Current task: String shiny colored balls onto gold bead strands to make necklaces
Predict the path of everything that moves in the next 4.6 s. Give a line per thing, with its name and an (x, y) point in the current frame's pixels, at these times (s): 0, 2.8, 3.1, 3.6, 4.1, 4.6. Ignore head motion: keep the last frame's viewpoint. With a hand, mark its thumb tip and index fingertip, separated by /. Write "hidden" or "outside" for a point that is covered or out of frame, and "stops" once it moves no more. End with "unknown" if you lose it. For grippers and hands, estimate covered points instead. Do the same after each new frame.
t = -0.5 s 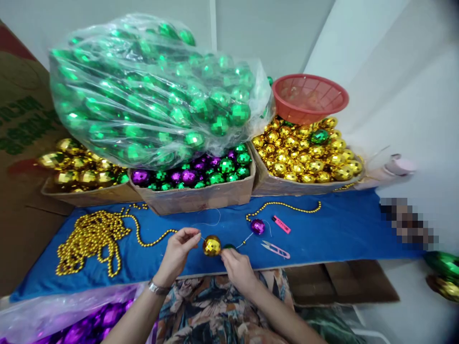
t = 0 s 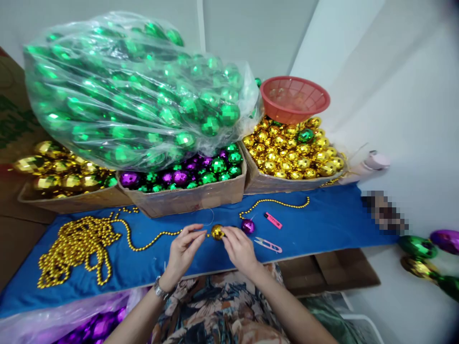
large purple faceted ball: hidden (115, 260) (167, 232) (175, 235) stops
gold faceted ball: (217, 232) (211, 239) stops
long threaded needle: (209, 235) (216, 229) (205, 245) (212, 242) stops
left hand: (203, 237)/(207, 234) (105, 260)/(109, 245) (154, 230)/(159, 224) (163, 233)/(172, 226) (164, 231)/(174, 227) (163, 233)/(170, 226)
right hand: (225, 238)/(219, 228) (235, 248)/(224, 241) (227, 258)/(219, 257) (232, 251)/(225, 250) (234, 250)/(228, 249) (236, 249)/(229, 248)

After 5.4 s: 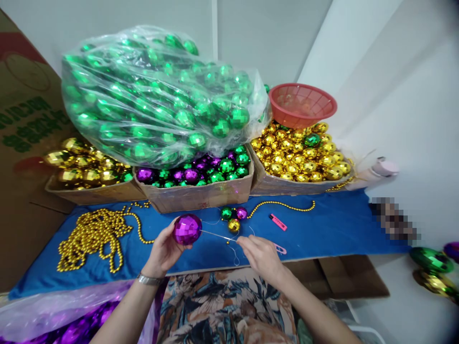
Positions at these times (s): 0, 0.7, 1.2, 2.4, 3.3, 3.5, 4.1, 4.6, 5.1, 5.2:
large purple faceted ball: (187, 229) (207, 234) (208, 236) (216, 242) (209, 243) (208, 243) (214, 242) (213, 241) (224, 240) (226, 242)
long threaded needle: (221, 236) (225, 241) (225, 242) (229, 244) (196, 235) (195, 236) (201, 235) (201, 234) (220, 230) (222, 228)
small gold spacer bead: hidden hidden hidden hidden (164, 225) (181, 227) (192, 227) (200, 232) hidden hidden
left hand: (177, 225)/(182, 220) (204, 238)/(206, 217) (206, 240)/(205, 219) (199, 255)/(202, 225) (164, 224)/(165, 222) (178, 228)/(179, 224) (190, 228)/(191, 222) (199, 234)/(198, 225) (217, 232)/(217, 231) (217, 232)/(217, 231)
right hand: (244, 244)/(238, 244) (237, 246)/(231, 246) (235, 247)/(229, 249) (233, 249)/(232, 260) (227, 250)/(225, 259) (226, 251)/(222, 256) (233, 250)/(229, 257) (229, 250)/(225, 252) (229, 239)/(222, 231) (227, 239)/(220, 237)

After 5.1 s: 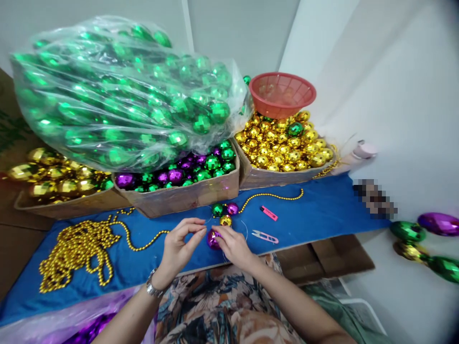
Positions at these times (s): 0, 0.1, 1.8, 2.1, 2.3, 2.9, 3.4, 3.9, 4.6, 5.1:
large purple faceted ball: (214, 239) (217, 240) (212, 214) (205, 200) (205, 206) (198, 219) (208, 214) stops
large green faceted ball: hidden hidden hidden hidden hidden hidden hidden hidden (194, 212) (204, 216)
gold faceted ball: (226, 222) (226, 222) (221, 211) (223, 208) (220, 217) stops
gold bead strand with small purple and green balls: (232, 208) (232, 208) (247, 202) (243, 219) (245, 223) (250, 214) stops
long threaded needle: (209, 229) (210, 227) outside outside outside outside (248, 197) (237, 202) (233, 215) (228, 223)
left hand: (204, 232)/(204, 231) (204, 232)/(204, 230) (218, 222)/(215, 205) (212, 209)/(201, 186) (208, 213)/(199, 191) (200, 227)/(197, 211) (217, 165)/(210, 156) unknown
right hand: (219, 237)/(212, 230) (217, 237)/(210, 236) outside (417, 196)/(396, 196) (398, 187)/(380, 188) (402, 190)/(377, 189) (258, 222)/(247, 217) (260, 222)/(251, 215) (258, 225)/(247, 221) (246, 227)/(238, 227)

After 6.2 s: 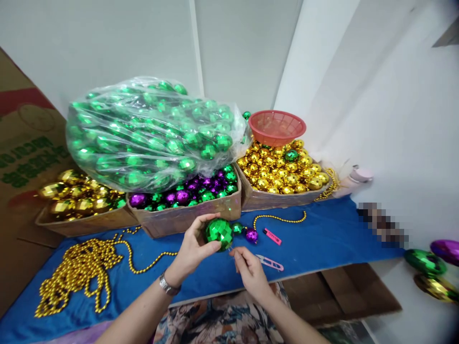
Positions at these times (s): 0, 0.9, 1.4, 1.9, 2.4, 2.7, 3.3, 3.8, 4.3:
large green faceted ball: (218, 234) (218, 239) (215, 237) (216, 238) (196, 228) (195, 230) (193, 230) (213, 247) (207, 245)
long threaded needle: (231, 249) (231, 253) (228, 252) (229, 251) (228, 241) (229, 241) (227, 238) (229, 239) (221, 242)
left hand: (220, 241)/(215, 217) (216, 243)/(216, 217) (214, 242)/(213, 217) (215, 245)/(209, 216) (206, 239)/(193, 212) (205, 239)/(194, 213) (201, 238)/(193, 215) (218, 255)/(217, 228) (215, 253)/(216, 232)
right hand: (236, 252)/(229, 256) (235, 255)/(228, 259) (233, 255)/(227, 258) (234, 255)/(226, 257) (249, 251)/(238, 246) (249, 250)/(240, 244) (253, 246)/(244, 240) (236, 245)/(234, 245) (236, 244)/(233, 241)

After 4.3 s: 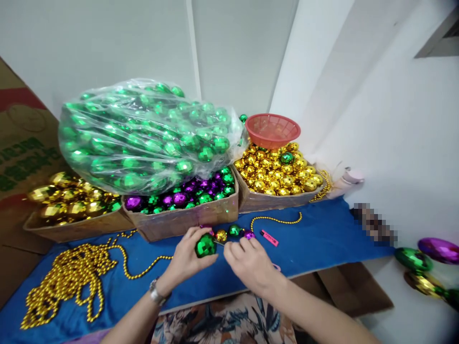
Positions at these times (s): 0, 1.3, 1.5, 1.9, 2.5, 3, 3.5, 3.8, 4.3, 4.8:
large green faceted ball: (205, 247) (199, 238) (195, 234) (191, 234) (210, 250) (211, 252) (210, 252) (210, 255) (208, 255) (206, 258)
long threaded needle: (219, 243) (230, 240) (226, 251) (224, 257) (227, 262) (228, 264) (228, 265) (228, 265) stops
left hand: (214, 254)/(214, 233) (203, 244)/(197, 220) (187, 230)/(193, 222) (179, 226)/(190, 223) (206, 254)/(207, 230) (205, 256)/(206, 231) (205, 261)/(205, 232) (209, 262)/(205, 234) (208, 265)/(205, 234) (205, 266)/(205, 235)
right hand: (234, 245)/(231, 242) (254, 247)/(245, 245) (247, 263)/(239, 260) (245, 272)/(236, 269) (233, 269)/(227, 269) (234, 272)/(228, 273) (234, 270)/(227, 271) (234, 272)/(227, 274) (233, 273)/(224, 273) (230, 274)/(225, 280)

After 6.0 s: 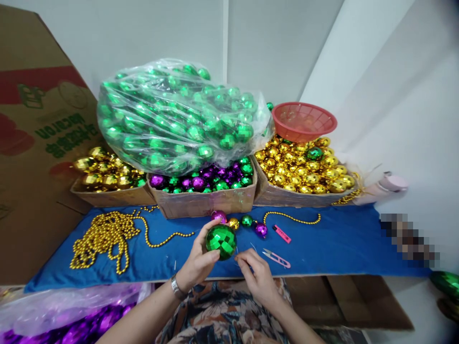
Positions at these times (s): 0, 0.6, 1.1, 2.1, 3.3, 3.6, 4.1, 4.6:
large green faceted ball: (221, 242) (220, 240) (203, 227) (215, 234) (202, 220) (204, 221) (218, 233) (221, 237)
long threaded needle: (237, 252) (237, 250) (233, 236) (232, 241) (231, 245) (231, 247) (234, 249) (235, 251)
left hand: (220, 252)/(220, 221) (221, 253)/(218, 218) (213, 236)/(202, 211) (217, 244)/(226, 225) (193, 210)/(201, 210) (193, 211)/(202, 210) (210, 229)/(214, 217) (215, 241)/(217, 219)
right hand: (242, 259)/(235, 263) (242, 257)/(234, 258) (260, 250)/(250, 243) (248, 246)/(243, 243) (251, 260)/(244, 257) (250, 261)/(243, 259) (245, 257)/(237, 255) (243, 258)/(236, 257)

